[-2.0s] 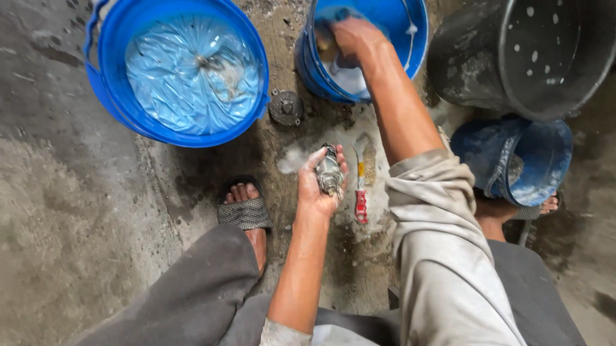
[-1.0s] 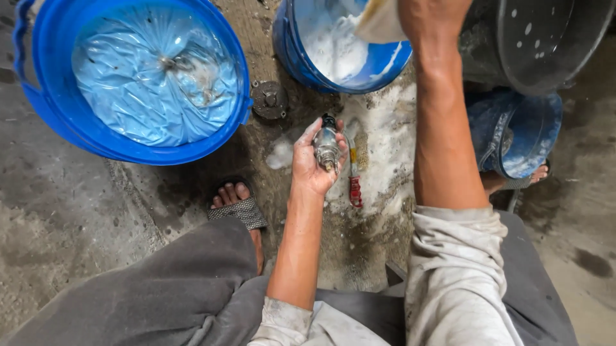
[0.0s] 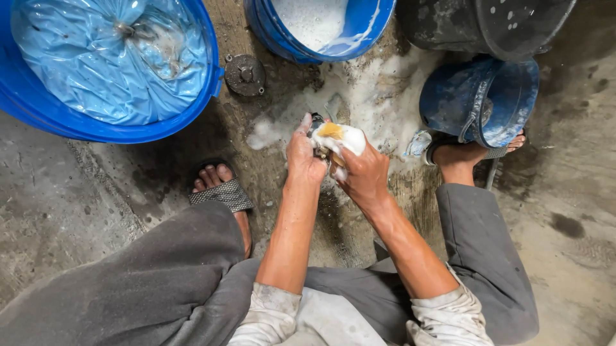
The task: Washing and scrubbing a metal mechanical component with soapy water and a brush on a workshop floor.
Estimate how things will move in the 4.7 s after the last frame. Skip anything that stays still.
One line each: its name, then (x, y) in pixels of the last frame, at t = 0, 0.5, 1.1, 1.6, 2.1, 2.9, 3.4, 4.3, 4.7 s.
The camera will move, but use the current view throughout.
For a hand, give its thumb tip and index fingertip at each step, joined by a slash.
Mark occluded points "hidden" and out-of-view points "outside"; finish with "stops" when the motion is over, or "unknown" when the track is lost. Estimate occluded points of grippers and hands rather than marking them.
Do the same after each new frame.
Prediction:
cylindrical metal component: (319, 135) (319, 135) (336, 133) (341, 132) (339, 127) (329, 127) (336, 136) (331, 140) (324, 139)
yellow sponge: (337, 142) (343, 162) (358, 157) (366, 157) (368, 157) (359, 164) (338, 198) (355, 165) (372, 161)
left hand: (306, 116)/(313, 123) (304, 114)/(319, 119) (325, 112)/(330, 109) (334, 115)/(331, 107) (344, 115)/(334, 100) (313, 107)/(326, 116) (338, 112)/(330, 113) (327, 117)/(336, 115) (312, 116)/(324, 114)
right hand: (327, 149)/(334, 144) (334, 165)/(334, 158) (349, 156)/(353, 142) (355, 155)/(360, 145) (356, 157)/(360, 149) (338, 158)/(357, 144) (343, 157)/(341, 166) (340, 163)/(344, 163) (359, 154)/(362, 152)

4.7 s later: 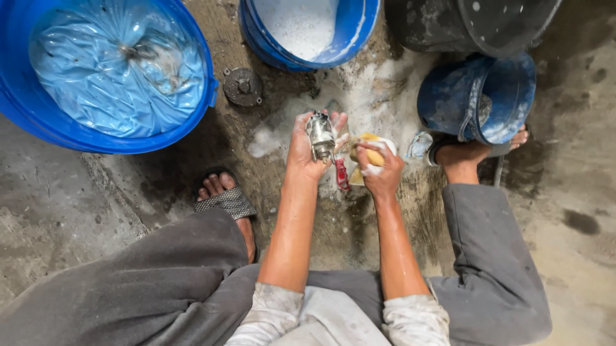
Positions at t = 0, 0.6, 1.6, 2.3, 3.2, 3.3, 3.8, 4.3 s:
cylindrical metal component: (321, 136) (312, 137) (323, 103) (358, 110) outside outside outside outside
yellow sponge: (371, 156) (341, 151) (400, 36) outside stops
left hand: (309, 114)/(321, 112) (295, 118)/(310, 121) (307, 84)/(331, 90) (367, 86)/(382, 106) outside outside outside outside
right hand: (356, 148)/(358, 146) (328, 149)/(327, 145) (388, 56)/outside outside/(536, 3) outside outside outside (478, 1)/(477, 8)

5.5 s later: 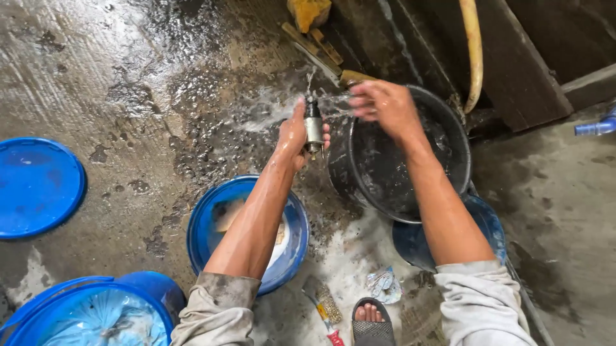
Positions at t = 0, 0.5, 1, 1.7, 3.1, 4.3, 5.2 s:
cylindrical metal component: (313, 127) (316, 129) (320, 133) (324, 147) (323, 140) (322, 143) (309, 139)
left hand: (300, 99)/(320, 121) (328, 113)/(323, 127) (330, 120)/(327, 129) (331, 139)/(334, 137) (333, 150)/(328, 138) (331, 151)/(323, 141) (322, 147)/(311, 135)
right hand: (367, 87)/(354, 94) (402, 125)/(385, 131) (407, 125)/(402, 138) (386, 112)/(376, 123) (343, 146)/(340, 142) (398, 147)/(389, 154) (325, 144)/(323, 142)

